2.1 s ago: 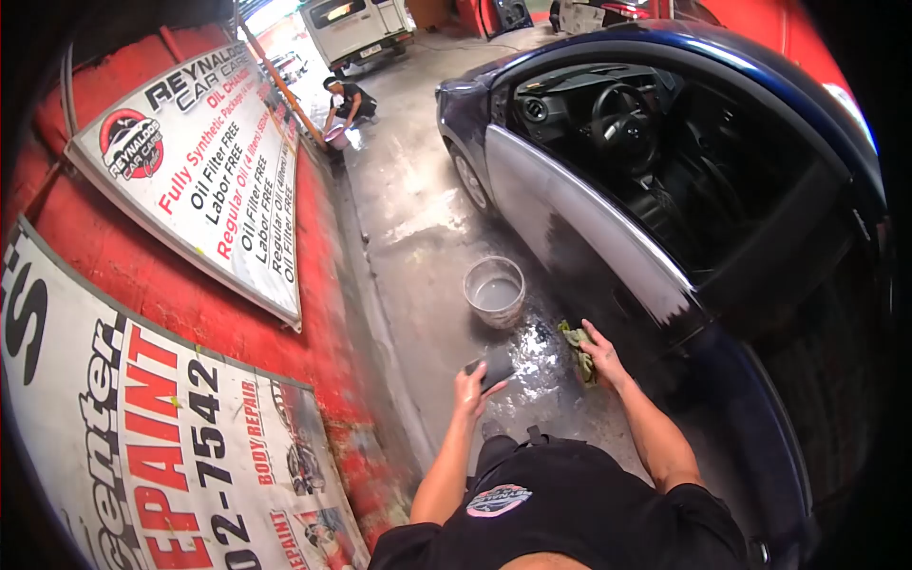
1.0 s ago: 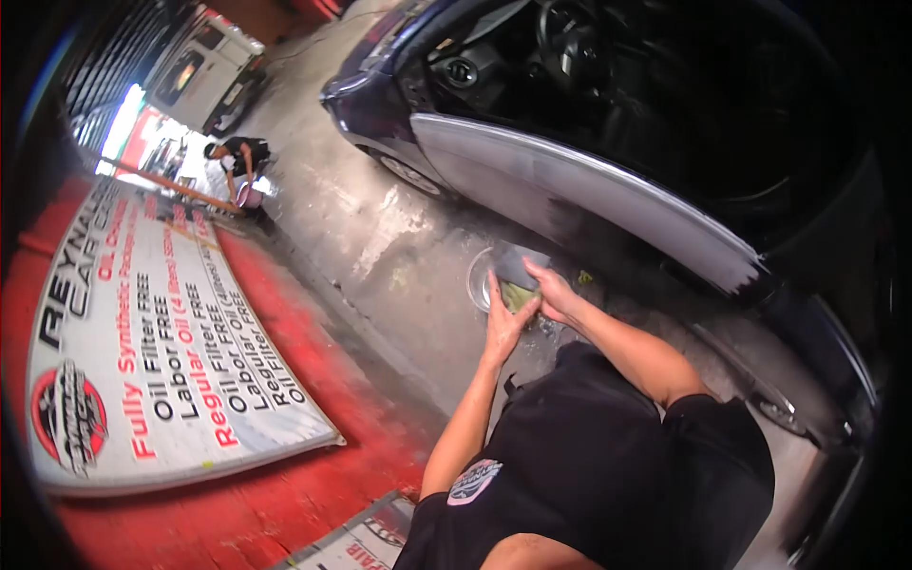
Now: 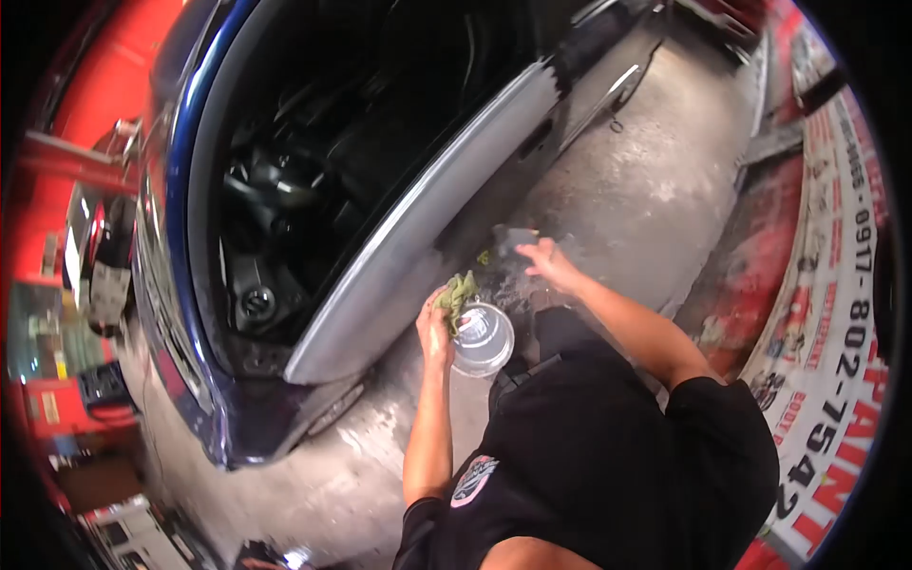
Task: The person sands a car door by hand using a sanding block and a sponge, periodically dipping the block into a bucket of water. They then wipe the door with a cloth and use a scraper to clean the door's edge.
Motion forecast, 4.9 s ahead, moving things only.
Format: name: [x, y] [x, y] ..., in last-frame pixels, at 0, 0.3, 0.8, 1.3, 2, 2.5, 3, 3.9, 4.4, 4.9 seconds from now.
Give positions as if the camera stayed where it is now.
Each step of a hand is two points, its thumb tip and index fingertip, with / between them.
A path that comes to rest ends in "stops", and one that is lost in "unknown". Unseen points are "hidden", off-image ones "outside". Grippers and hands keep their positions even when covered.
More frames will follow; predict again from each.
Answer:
sanding block wrapped in dark gray sandpaper: [517, 242] [568, 210] [568, 88] [551, 96] [613, 131] [603, 149] [633, 116] [634, 129] [622, 146] [619, 158]
yellow-green cloth: [456, 296] [457, 202] [460, 144] [472, 148] [553, 158] [558, 164] stops
dark blue car door with gray primer: [428, 228] [428, 228] [428, 228] [441, 197] [486, 205] [492, 214] [492, 212] [489, 216] [477, 213] [475, 217]
left hand: [447, 309]/[448, 282] [441, 215]/[443, 197] [457, 173]/[459, 144] [461, 169]/[471, 128] [543, 172]/[556, 138] [546, 176]/[559, 147] stops
right hand: [519, 245]/[517, 245] [575, 202]/[569, 195] [562, 83]/[568, 73] [534, 98]/[552, 82] [600, 122]/[626, 115] [589, 142]/[616, 126] [625, 109]/[643, 101] [625, 123]/[642, 115] [622, 136]/[634, 140] [619, 148]/[632, 148]

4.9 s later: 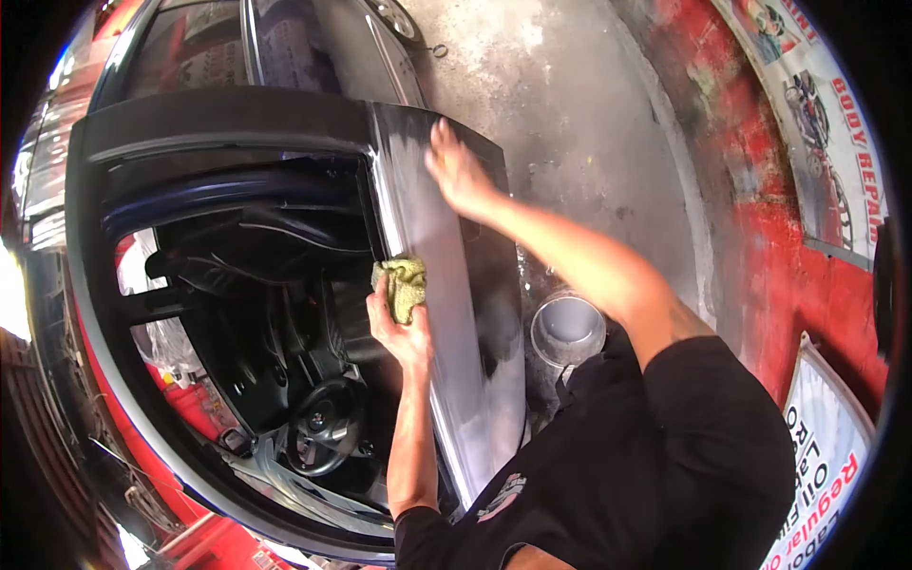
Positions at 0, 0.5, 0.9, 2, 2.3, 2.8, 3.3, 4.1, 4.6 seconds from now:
sanding block wrapped in dark gray sandpaper: [440, 154] [434, 169] [417, 196] [383, 119] [384, 116] [408, 185] [407, 112] [429, 195] [389, 120]
right hand: [424, 155]/[435, 124] [421, 177]/[427, 143] [409, 208]/[397, 166] [387, 129]/[375, 93] [389, 132]/[374, 96] [391, 198]/[390, 148] [389, 131]/[393, 98] [413, 212]/[414, 166] [382, 136]/[373, 96]

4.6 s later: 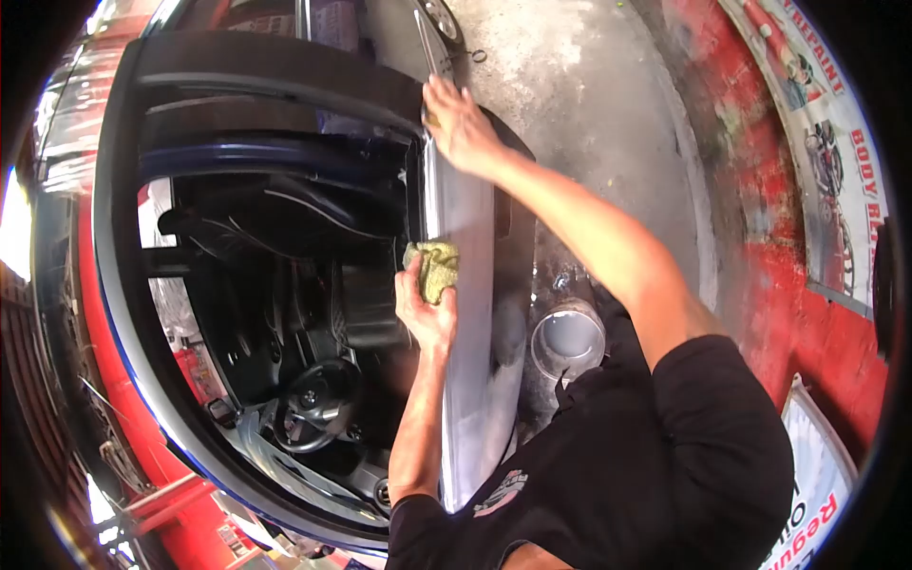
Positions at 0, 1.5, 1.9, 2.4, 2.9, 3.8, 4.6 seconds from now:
sanding block wrapped in dark gray sandpaper: [437, 110] [521, 95] [534, 83] [503, 190] [495, 236] [486, 81] [446, 92]
yellow-green cloth: [436, 268] [491, 86] [516, 143] [461, 278] [517, 264] [447, 193] [414, 192]
dark blue car door with gray primer: [466, 296] [480, 242] [486, 283] [475, 404] [486, 362] [478, 307] [462, 293]
left hand: [443, 287]/[421, 255] [485, 103]/[479, 82] [507, 174]/[508, 145] [482, 297]/[450, 274] [537, 251]/[492, 253] [454, 187]/[428, 195] [400, 195]/[401, 213]
right hand: [429, 124]/[427, 85] [504, 84]/[492, 80] [540, 69]/[533, 71] [503, 191]/[497, 179] [499, 246]/[490, 237] [500, 73]/[478, 76] [458, 82]/[452, 81]

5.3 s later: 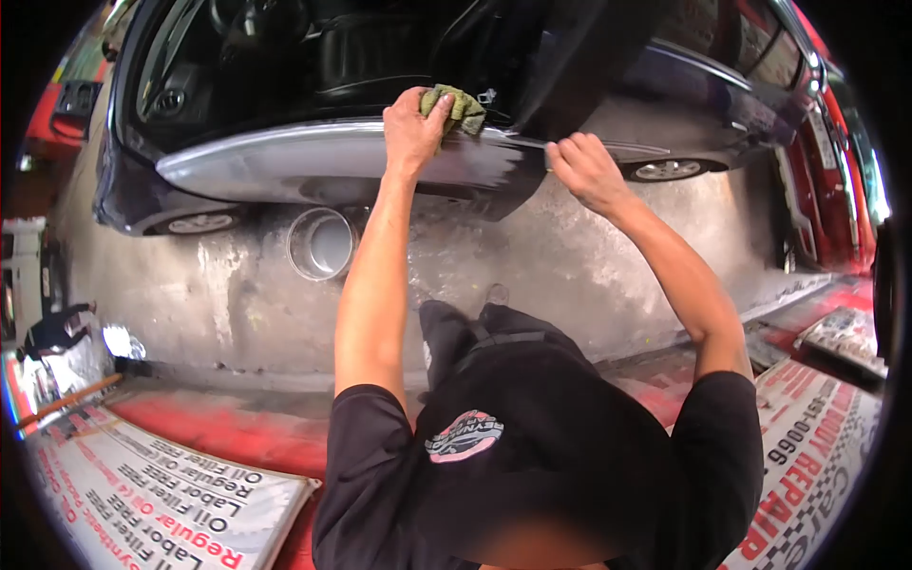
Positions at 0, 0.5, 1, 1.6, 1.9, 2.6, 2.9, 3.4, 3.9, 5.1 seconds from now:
sanding block wrapped in dark gray sandpaper: [556, 157] [510, 144] [556, 159] [544, 148] [518, 144] [562, 130] [569, 121] [514, 117] [553, 128] [532, 117]
yellow-green cloth: [455, 110] [456, 107] [454, 112] [454, 110] [454, 106] [456, 95] [457, 89] [457, 89] [455, 93] hidden
dark blue car door with gray primer: [356, 147] [354, 146] [353, 148] [346, 144] [359, 143] [362, 133] [365, 129] [363, 127] [360, 131] hidden
right hand: [559, 168]/[556, 157] [514, 159]/[512, 150] [555, 165]/[553, 158] [547, 162]/[547, 154] [524, 154]/[525, 150] [566, 138]/[561, 130] [569, 130]/[560, 117] [516, 125]/[514, 118] [551, 134]/[548, 125] [537, 127]/[532, 120]

